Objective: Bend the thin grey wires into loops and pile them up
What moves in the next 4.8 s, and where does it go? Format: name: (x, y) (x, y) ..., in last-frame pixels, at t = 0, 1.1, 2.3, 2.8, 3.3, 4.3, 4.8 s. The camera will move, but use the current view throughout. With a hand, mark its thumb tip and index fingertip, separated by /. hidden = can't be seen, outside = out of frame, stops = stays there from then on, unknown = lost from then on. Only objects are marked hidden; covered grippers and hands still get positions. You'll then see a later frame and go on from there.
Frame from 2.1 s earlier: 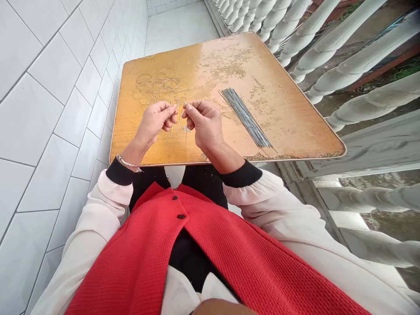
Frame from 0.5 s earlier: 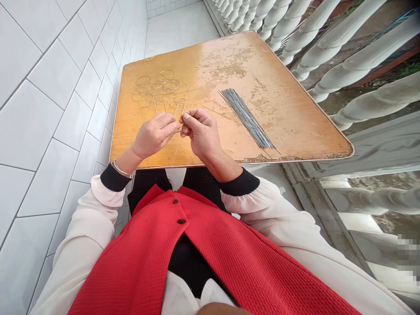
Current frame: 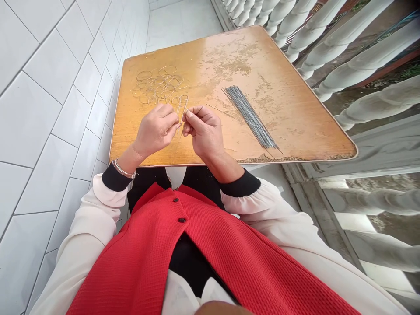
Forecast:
thin grey wire: (182, 121) (181, 124) (181, 119) (177, 126) stops
left hand: (181, 123)/(175, 128) (178, 128)/(177, 126) (168, 117)/(165, 111) (175, 118)/(172, 123) (170, 115)/(167, 120) (171, 115)/(171, 125) (172, 113)/(171, 121)
right hand: (184, 107)/(186, 119) (182, 110)/(185, 119) (180, 114)/(184, 123) (177, 123)/(180, 129) (176, 123)/(175, 132) (173, 123)/(178, 135) (177, 123)/(175, 130)

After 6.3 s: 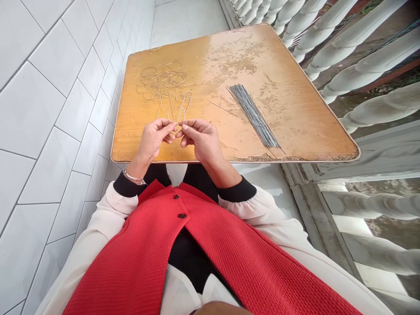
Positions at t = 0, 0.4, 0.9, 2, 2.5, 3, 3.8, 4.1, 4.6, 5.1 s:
thin grey wire: (179, 125) (179, 126) (179, 122) hidden (183, 102) stops
thin grey wire: hidden hidden hidden hidden hidden hidden (179, 119) (180, 107) (179, 102) (179, 100)
left hand: (177, 123)/(174, 128) (176, 122)/(175, 128) (171, 121)/(172, 122) (172, 134)/(173, 132) (170, 137)/(171, 136) (167, 131)/(167, 130) (175, 115)/(167, 122) (178, 103)/(172, 115) (170, 106)/(170, 112) (171, 101)/(170, 106)

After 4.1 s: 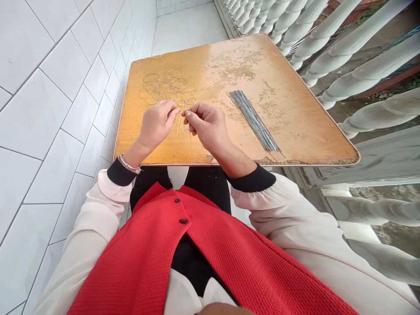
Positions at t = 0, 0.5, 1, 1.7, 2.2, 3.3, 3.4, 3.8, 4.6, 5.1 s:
thin grey wire: (181, 111) (180, 107) (180, 105) (178, 108) (179, 114) (182, 125) (181, 122) (178, 117) (178, 126) (178, 127)
left hand: (179, 108)/(174, 119) (172, 111)/(171, 116) (172, 106)/(172, 111) (173, 106)/(171, 116) (166, 125)/(172, 121) (173, 121)/(171, 117) (166, 112)/(163, 108) (174, 105)/(176, 120) (177, 114)/(174, 128) (169, 113)/(171, 126)
right hand: (179, 111)/(184, 119) (186, 104)/(186, 114) (186, 105)/(185, 117) (182, 112)/(184, 118) (182, 112)/(185, 118) (183, 114)/(185, 120) (183, 115)/(186, 120) (180, 117)/(183, 124) (182, 115)/(180, 121) (178, 130)/(180, 131)

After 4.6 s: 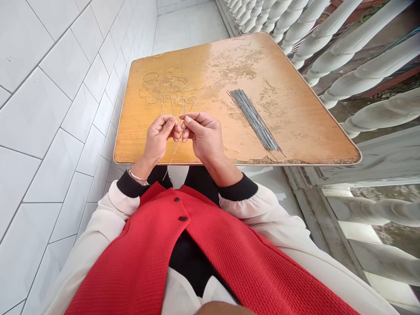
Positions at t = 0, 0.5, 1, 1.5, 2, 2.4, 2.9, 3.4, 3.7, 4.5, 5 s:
thin grey wire: (178, 125) (178, 126) (177, 128) (178, 124) (178, 121) (178, 122) (177, 121) (175, 134) (178, 132) (182, 129) (180, 128)
left hand: (177, 113)/(174, 127) (169, 112)/(171, 125) (172, 112)/(169, 123) (178, 121)/(172, 126) (175, 124)/(177, 126) (175, 122)/(176, 123) (171, 120)/(173, 120) (169, 119)/(171, 114) (176, 122)/(174, 124) (177, 123)/(176, 130) (176, 112)/(177, 128)
right hand: (182, 114)/(181, 120) (178, 129)/(180, 129) (177, 133)/(178, 132) (176, 124)/(178, 127) (177, 122)/(179, 128) (178, 120)/(180, 128) (178, 117)/(178, 124) (172, 130)/(178, 136) (175, 128)/(181, 135) (180, 126)/(183, 135) (181, 127)/(184, 137)

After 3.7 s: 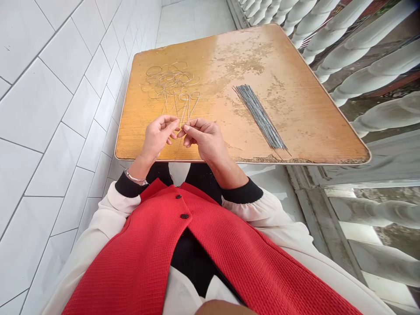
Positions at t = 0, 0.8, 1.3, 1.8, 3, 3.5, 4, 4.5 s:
thin grey wire: (180, 128) (184, 126) (182, 124) (189, 125) stops
left hand: (178, 118)/(176, 120) (179, 119)/(178, 126) (179, 108)/(179, 124) (174, 112)/(176, 120) (184, 116)/(183, 121) (186, 114)/(183, 122) (184, 114)/(183, 123) (182, 118)/(181, 124)
right hand: (178, 124)/(183, 131) (183, 122)/(185, 132) (184, 123)/(186, 133) (186, 117)/(191, 124) (184, 120)/(186, 119) (183, 121)/(187, 122) (185, 121)/(188, 126) (183, 123)/(187, 126)

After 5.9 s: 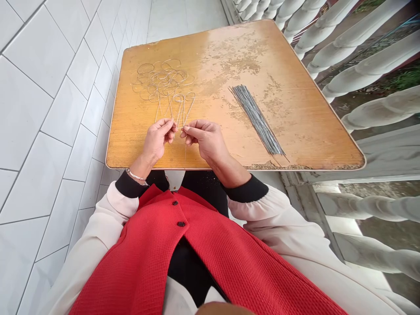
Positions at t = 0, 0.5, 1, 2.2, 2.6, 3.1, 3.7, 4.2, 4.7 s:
left hand: (174, 118)/(174, 128) (173, 116)/(173, 125) (181, 116)/(178, 128) (174, 121)/(176, 123) (171, 119)/(173, 123) (174, 122)/(174, 124) (173, 121)/(172, 121) (178, 129)/(181, 130) (180, 130)/(179, 133)
right hand: (178, 127)/(184, 133) (175, 128)/(182, 134) (179, 115)/(184, 126) (182, 116)/(181, 126) (177, 126)/(183, 132) stops

